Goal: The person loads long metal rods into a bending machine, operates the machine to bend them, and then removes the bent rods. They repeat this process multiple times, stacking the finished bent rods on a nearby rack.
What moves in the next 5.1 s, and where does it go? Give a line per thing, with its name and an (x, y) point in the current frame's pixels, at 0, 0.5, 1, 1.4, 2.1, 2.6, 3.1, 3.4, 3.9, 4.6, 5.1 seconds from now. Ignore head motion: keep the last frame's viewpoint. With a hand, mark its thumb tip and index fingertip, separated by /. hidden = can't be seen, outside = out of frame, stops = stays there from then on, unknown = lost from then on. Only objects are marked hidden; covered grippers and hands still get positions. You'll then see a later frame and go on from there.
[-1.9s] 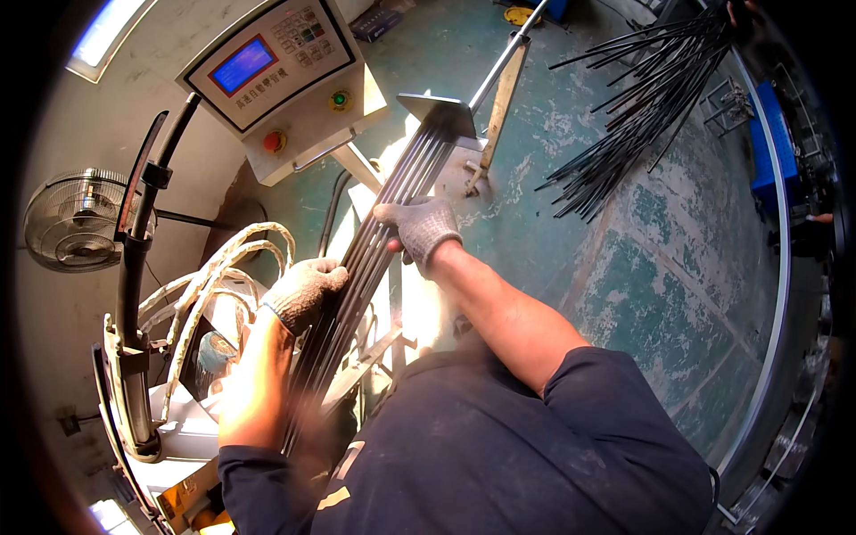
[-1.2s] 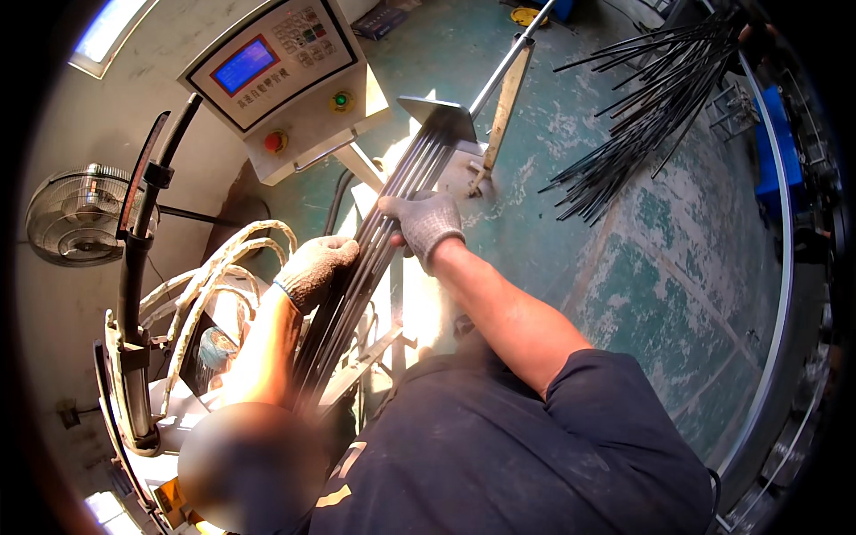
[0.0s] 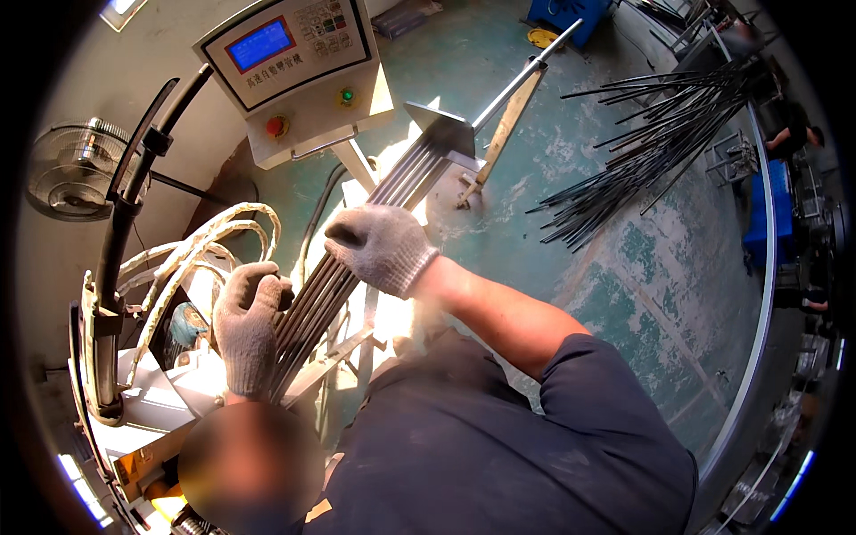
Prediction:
bundle of long dark metal rods: (318, 305) (301, 316) (314, 302) (316, 300) (328, 284) (294, 345) (191, 438) stops
left hand: (273, 278)/(275, 270) (362, 300)/(374, 300) (375, 259)/(394, 247) (375, 233)/(394, 227) (395, 204)/(407, 202) (426, 195)/(441, 196) (415, 349)/(424, 344) (409, 443)/(415, 438) (366, 511)/(370, 505) outside outside
right hand: (331, 242)/(337, 234) (361, 174)/(344, 162) (395, 201)/(383, 201) (403, 194)/(396, 177) (406, 192)/(403, 183) (402, 189)/(401, 186) (303, 231)/(301, 226) (303, 409)/(285, 395) (336, 504)/(333, 495) (282, 523)/(281, 513) outside/(264, 531)

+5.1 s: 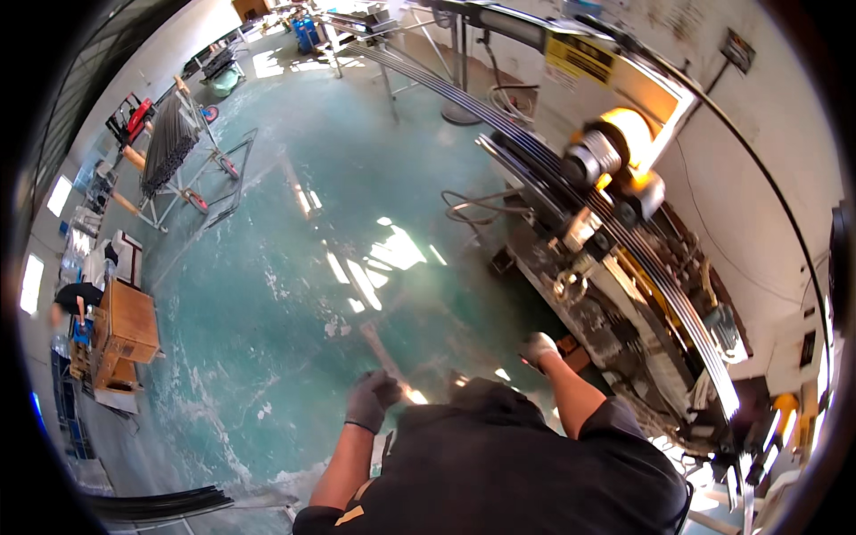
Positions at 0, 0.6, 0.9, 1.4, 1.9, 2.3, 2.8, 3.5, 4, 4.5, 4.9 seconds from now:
bundle of long dark metal rods: (655, 274) (655, 274) (655, 274) (655, 274) (411, 79) (461, 106) (518, 145) (694, 335) stops
left hand: (378, 371)/(383, 372) (300, 187)/(305, 191) (298, 123)/(303, 127) (338, 62)/(340, 66) (376, 54)/(376, 57) (378, 53)/(382, 60) (375, 57)/(376, 63) (394, 144)/(390, 144) (438, 219)/(436, 223) (466, 242)/(461, 246) (480, 236)/(480, 240)
right hand: (519, 348)/(526, 348) (433, 240)/(439, 251) (417, 243)/(417, 252) (399, 127)/(402, 134) (337, 175)/(332, 183) (335, 174)/(333, 186) (328, 183)/(325, 197) (359, 215)/(362, 227) (333, 323)/(327, 319) (437, 407)/(425, 408) (503, 401)/(498, 407)

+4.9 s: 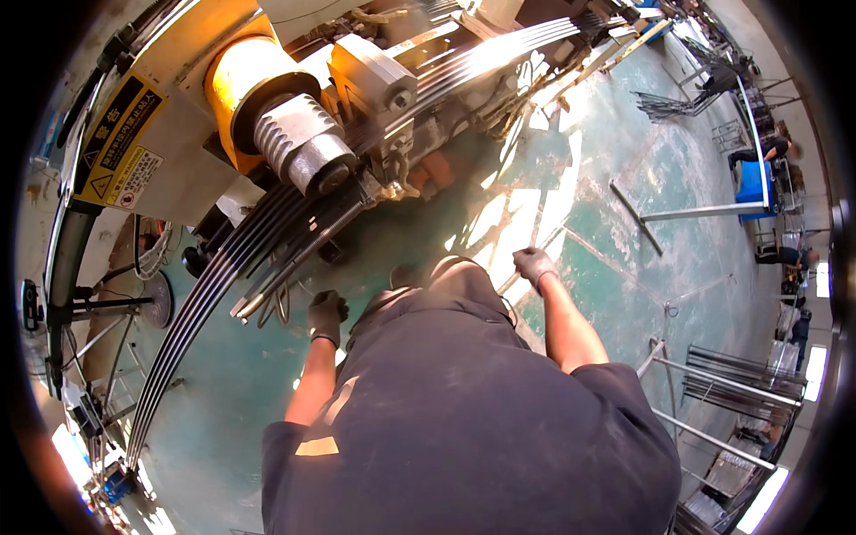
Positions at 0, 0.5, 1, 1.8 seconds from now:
left hand: (335, 293)/(338, 293) (333, 309)/(332, 310) (327, 309)/(327, 311) (420, 314)/(420, 313)
right hand: (516, 255)/(518, 257) (506, 267)/(509, 273) (503, 237)/(507, 236) (560, 268)/(565, 275)

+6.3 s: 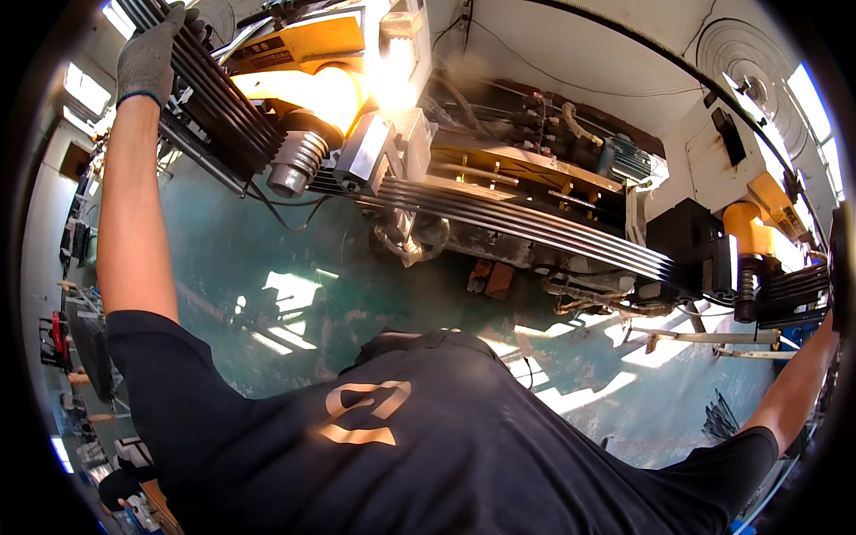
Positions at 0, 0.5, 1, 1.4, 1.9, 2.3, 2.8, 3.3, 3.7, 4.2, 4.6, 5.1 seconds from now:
bundle of long dark metal rods: (515, 221) (496, 240) (344, 370) (269, 444) (209, 478) (197, 488) (186, 487) (182, 479) (174, 481) (180, 470) stops
left hand: (178, 11)/(189, 11) (126, 55)/(141, 53) (104, 293)/(105, 285) (131, 427)/(130, 422) (162, 517)/(161, 515) outside outside (192, 533)/(192, 532) (181, 534)/(180, 534) outside stops

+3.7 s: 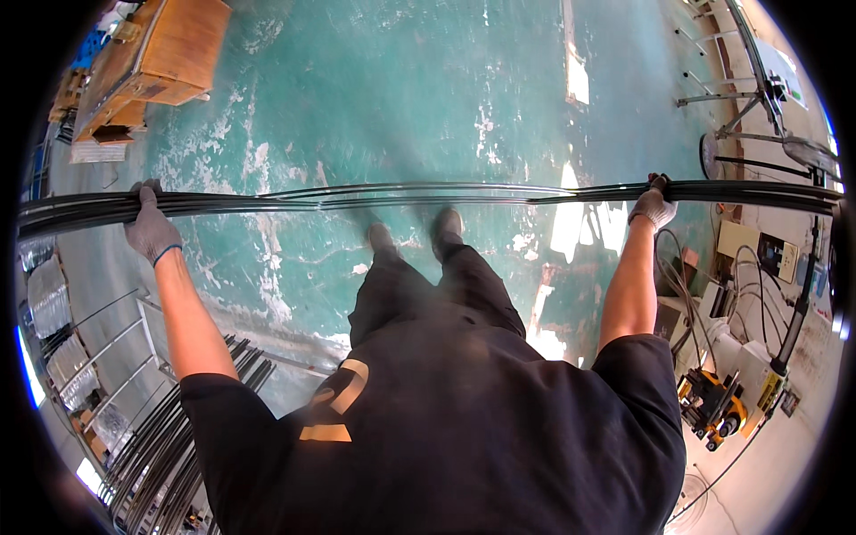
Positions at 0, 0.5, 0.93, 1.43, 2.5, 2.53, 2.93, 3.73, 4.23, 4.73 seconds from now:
bundle of long dark metal rods: (417, 195) (437, 183) (447, 189) (450, 191) (456, 202) (456, 203) (456, 198) (429, 197) (376, 206) (374, 190)
left hand: (146, 189)/(144, 182) (171, 221)/(174, 215) (177, 221)/(179, 217) (173, 227)/(177, 221) (164, 227)/(168, 222) (164, 228)/(168, 223) (165, 234)/(165, 229) (132, 244)/(134, 235) (141, 233)/(140, 226) (139, 216)/(137, 208)
right hand: (661, 176)/(661, 174) (649, 191)/(643, 191) (645, 194)/(642, 193) (667, 202)/(666, 202) (668, 202)/(673, 204) (669, 201)/(674, 204) (675, 208)/(676, 213) (690, 204)/(690, 204) (697, 202)/(695, 206) (694, 196)/(691, 199)

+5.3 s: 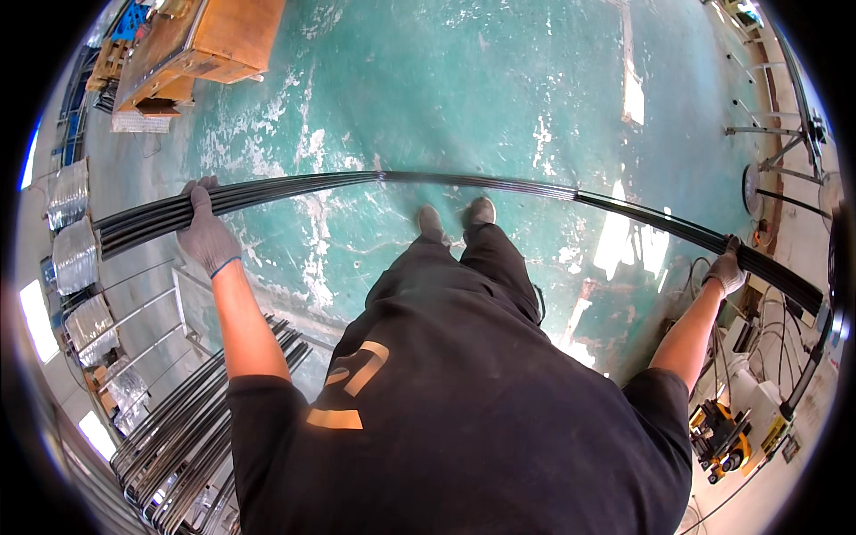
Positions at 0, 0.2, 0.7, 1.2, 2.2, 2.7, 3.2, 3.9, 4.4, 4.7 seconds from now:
bundle of long dark metal rods: (479, 182) (485, 181) (498, 181) (479, 177) (495, 179) (446, 156) (429, 146) (439, 145) (451, 157) (460, 163)
left hand: (197, 186)/(196, 180) (199, 184)/(198, 178) (195, 184)/(195, 179) (195, 173)/(196, 168) (197, 173)/(196, 166) (201, 172)/(198, 164) (229, 186)/(227, 174) (243, 174)/(239, 164) (244, 171)/(241, 162) (252, 162)/(251, 153)
right hand: (735, 236)/(732, 238) (734, 236)/(732, 238) (732, 235)/(731, 236) (732, 238)/(729, 239) (731, 239)/(729, 239) (737, 244)/(734, 244) (753, 282)/(743, 279) (749, 263)/(737, 271) (742, 254)/(733, 252) (743, 256)/(737, 256)

